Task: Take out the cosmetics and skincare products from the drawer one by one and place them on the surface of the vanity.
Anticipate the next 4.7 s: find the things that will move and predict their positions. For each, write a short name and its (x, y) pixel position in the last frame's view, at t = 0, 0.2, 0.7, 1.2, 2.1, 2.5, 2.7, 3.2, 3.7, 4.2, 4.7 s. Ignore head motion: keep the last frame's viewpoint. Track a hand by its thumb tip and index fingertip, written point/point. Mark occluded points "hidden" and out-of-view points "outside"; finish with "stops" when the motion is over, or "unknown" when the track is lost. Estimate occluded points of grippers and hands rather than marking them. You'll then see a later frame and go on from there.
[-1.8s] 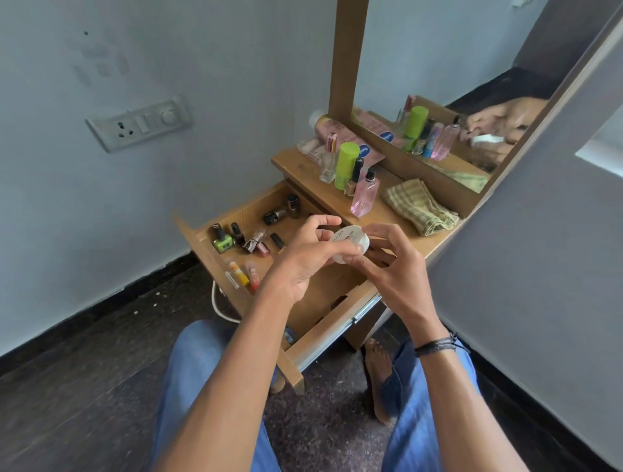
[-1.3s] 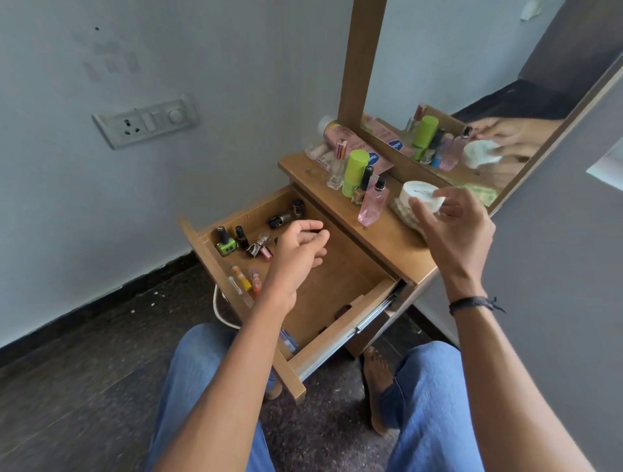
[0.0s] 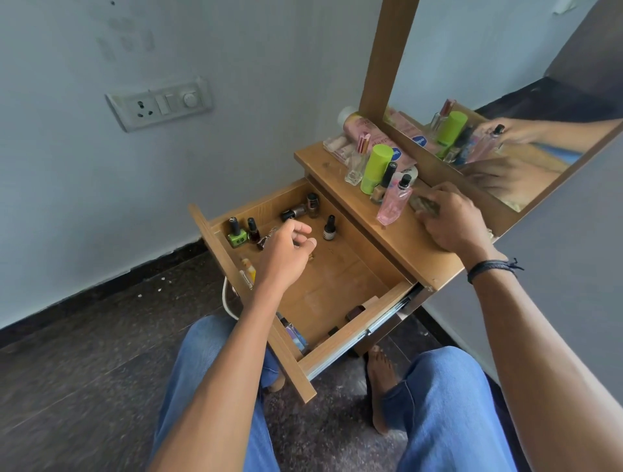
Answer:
green checked cloth: (428, 204) (433, 207) (454, 218) stops
pale nail polish with black cap: (330, 228) (330, 228) (330, 228) (327, 225) (410, 227) (409, 211) stops
orange nail polish with tall black cap: (305, 254) (305, 254) hidden hidden (313, 264) (329, 210) (349, 187) (368, 182) stops
left hand: (311, 236)/(309, 229) (301, 246)/(297, 233) (305, 269)/(303, 249) (308, 278)/(299, 271) (323, 269)/(319, 258) (332, 216)/(322, 203) (353, 197)/(348, 183) (361, 196)/(357, 184) (319, 242)/(325, 230) (315, 304)/(321, 300) (325, 323)/(323, 318)
right hand: (422, 212)/(417, 195) (431, 217)/(427, 205) (325, 249)/(340, 218) (325, 227)/(330, 221) (407, 228)/(414, 217) (400, 220)/(416, 205) (400, 223)/(416, 205) (402, 225)/(414, 207) (415, 230)/(421, 221) (350, 302)/(350, 299) (354, 302)/(351, 298)

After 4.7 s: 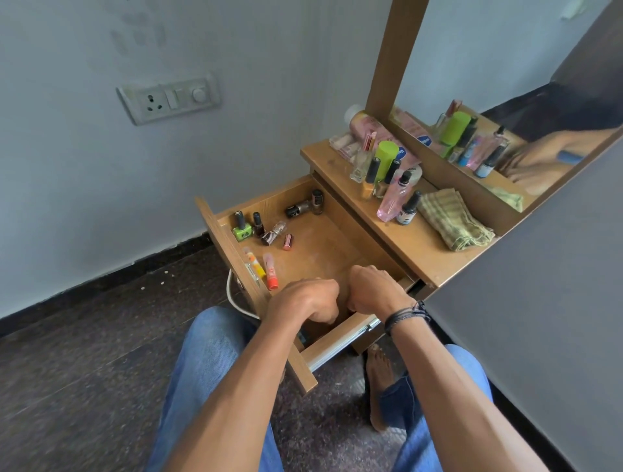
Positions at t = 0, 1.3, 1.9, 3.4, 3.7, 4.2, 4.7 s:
small blue spray bottle: hidden (301, 337) (303, 337) (352, 254) (414, 231) (417, 214) (414, 215)
left hand: (327, 316)/(326, 311) (301, 328)/(295, 320) (300, 327)/(294, 319) (353, 264)/(350, 230) (333, 244)/(333, 226) (299, 250)/(293, 237) (285, 261)/(284, 237)
right hand: (356, 296)/(353, 292) (394, 224)/(418, 204) (396, 225)/(413, 215) (344, 272)/(352, 260) (394, 243)/(405, 244) (401, 221)/(413, 222) (414, 235)/(420, 230)

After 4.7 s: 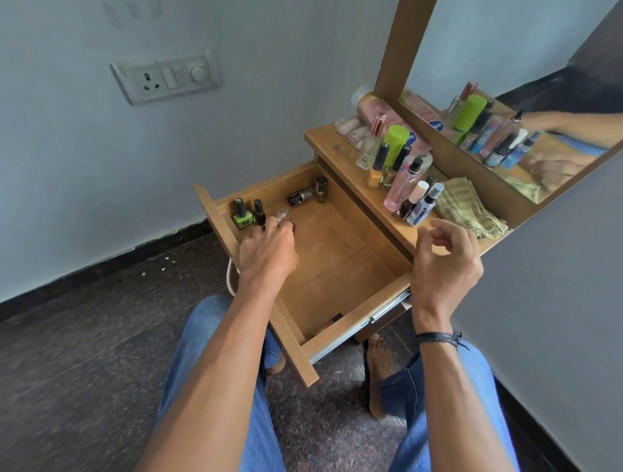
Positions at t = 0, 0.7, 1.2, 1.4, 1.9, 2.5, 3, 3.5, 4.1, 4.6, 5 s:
pink lip balm with red base: hidden hidden (327, 244) (342, 241) (423, 227) (442, 231) (434, 218) stops
lip balm with yellow base: hidden hidden hidden hidden hidden hidden hidden (284, 297) (293, 312) (298, 291) (315, 253)
peach lip gloss with black cap: (335, 318) (335, 318) (335, 318) (335, 318) (335, 318) (335, 318) (335, 318) (335, 318) (335, 318) (348, 295) (359, 274)
left hand: (287, 251)/(286, 225) (279, 291)/(277, 258) (339, 242)/(329, 227) (346, 240)/(339, 227) (315, 252)/(298, 235) (300, 280)/(284, 244) (294, 270)/(286, 252) (288, 285)/(280, 265) (291, 298)/(282, 291) (296, 289)/(284, 277) (309, 260)/(308, 257)
right hand: (423, 226)/(429, 220) (352, 258)/(346, 259) (340, 261)/(339, 237) (335, 255)/(343, 236) (415, 228)/(425, 219) (431, 232)/(444, 224) (417, 224)/(422, 227) (412, 236)/(444, 218) (333, 294)/(335, 295) (330, 305)/(338, 314) (315, 316)/(319, 309)

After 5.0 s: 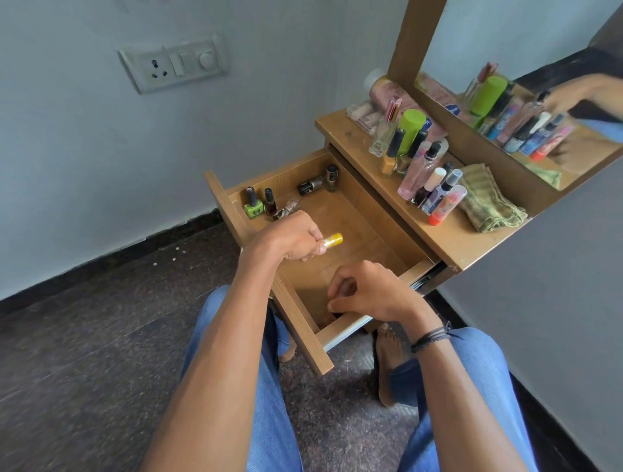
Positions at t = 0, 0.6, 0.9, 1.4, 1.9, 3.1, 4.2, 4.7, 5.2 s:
lip balm with yellow base: (328, 242) (365, 214) (369, 216) (373, 212) (382, 216) (398, 217) (466, 219) stops
peach lip gloss with black cap: (372, 265) (392, 229) (389, 228) (421, 218) (467, 226) (455, 212) stops
metallic pink bottle cap: (302, 218) (302, 218) (302, 218) (302, 218) (302, 218) (302, 218) (302, 218) (306, 224) (310, 230)
left hand: (322, 249)/(320, 247) (371, 228)/(368, 214) (376, 227)/(373, 216) (377, 221)/(378, 211) (378, 215)/(378, 214) (400, 214)/(392, 201) (391, 219)/(394, 212) (344, 214)/(345, 209) (314, 233)/(296, 202)
right hand: (328, 305)/(332, 299) (405, 228)/(403, 225) (390, 246)/(395, 228) (420, 229)/(420, 216) (460, 223)/(462, 212) (418, 232)/(422, 228) (449, 232)/(460, 228) (441, 235)/(459, 221) (456, 244)/(469, 229)

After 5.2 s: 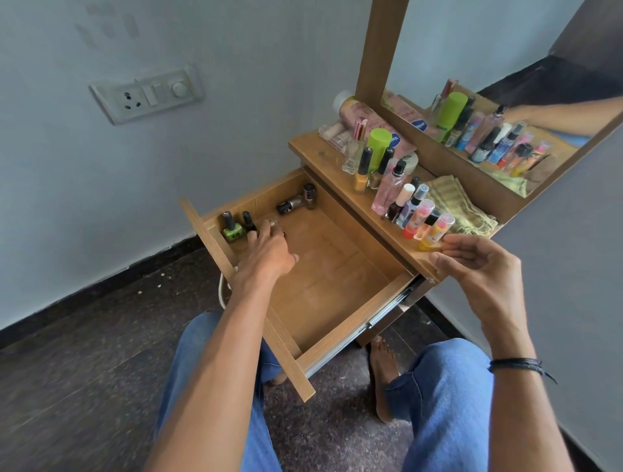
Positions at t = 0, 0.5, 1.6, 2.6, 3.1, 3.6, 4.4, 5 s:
metallic pink bottle cap: (291, 250) (294, 255) (300, 261) (399, 161) (400, 164) stops
clear nail polish with patterned cap: hidden hidden hidden (297, 216) (309, 194) (294, 185) (323, 150) (328, 144)
left hand: (294, 252)/(275, 222) (292, 266)/(283, 249) (273, 242)/(275, 234) (293, 199)/(296, 192) (320, 212)/(316, 189) (312, 208)/(292, 174) (266, 227)/(261, 211) (248, 230)/(255, 225)
right hand: (430, 257)/(442, 240) (428, 257)/(439, 243) (301, 262)/(297, 258) (398, 175)/(400, 143) (326, 176)/(327, 164) (290, 191)/(295, 180) (335, 131)/(333, 126) (306, 176)/(303, 172)

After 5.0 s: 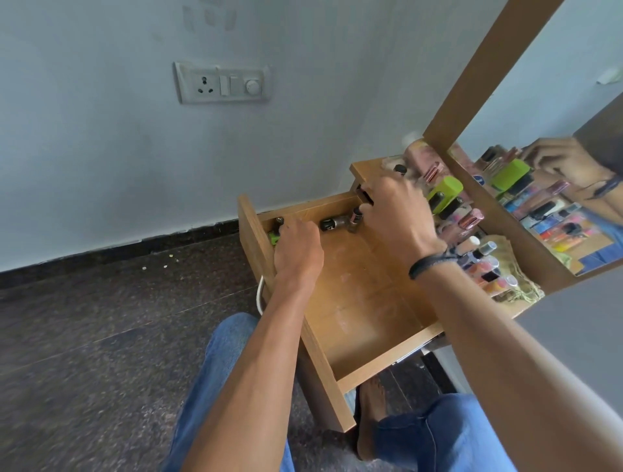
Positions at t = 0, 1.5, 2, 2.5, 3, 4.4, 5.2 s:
green nail polish with black cap: (276, 234) hidden (309, 228) (399, 205) (384, 185) (382, 159) (382, 159)
left hand: (299, 239)/(304, 236) (287, 232)/(288, 225) (307, 212)/(320, 210) (405, 189)/(411, 179) (392, 162)/(396, 156) (344, 211)/(348, 200) (340, 216)/(338, 207)
right hand: (376, 204)/(373, 199) (486, 298)/(495, 299) (487, 303)/(499, 299) (472, 308)/(499, 296) (473, 310)/(500, 297) (467, 311)/(527, 302) (392, 295)/(398, 281)

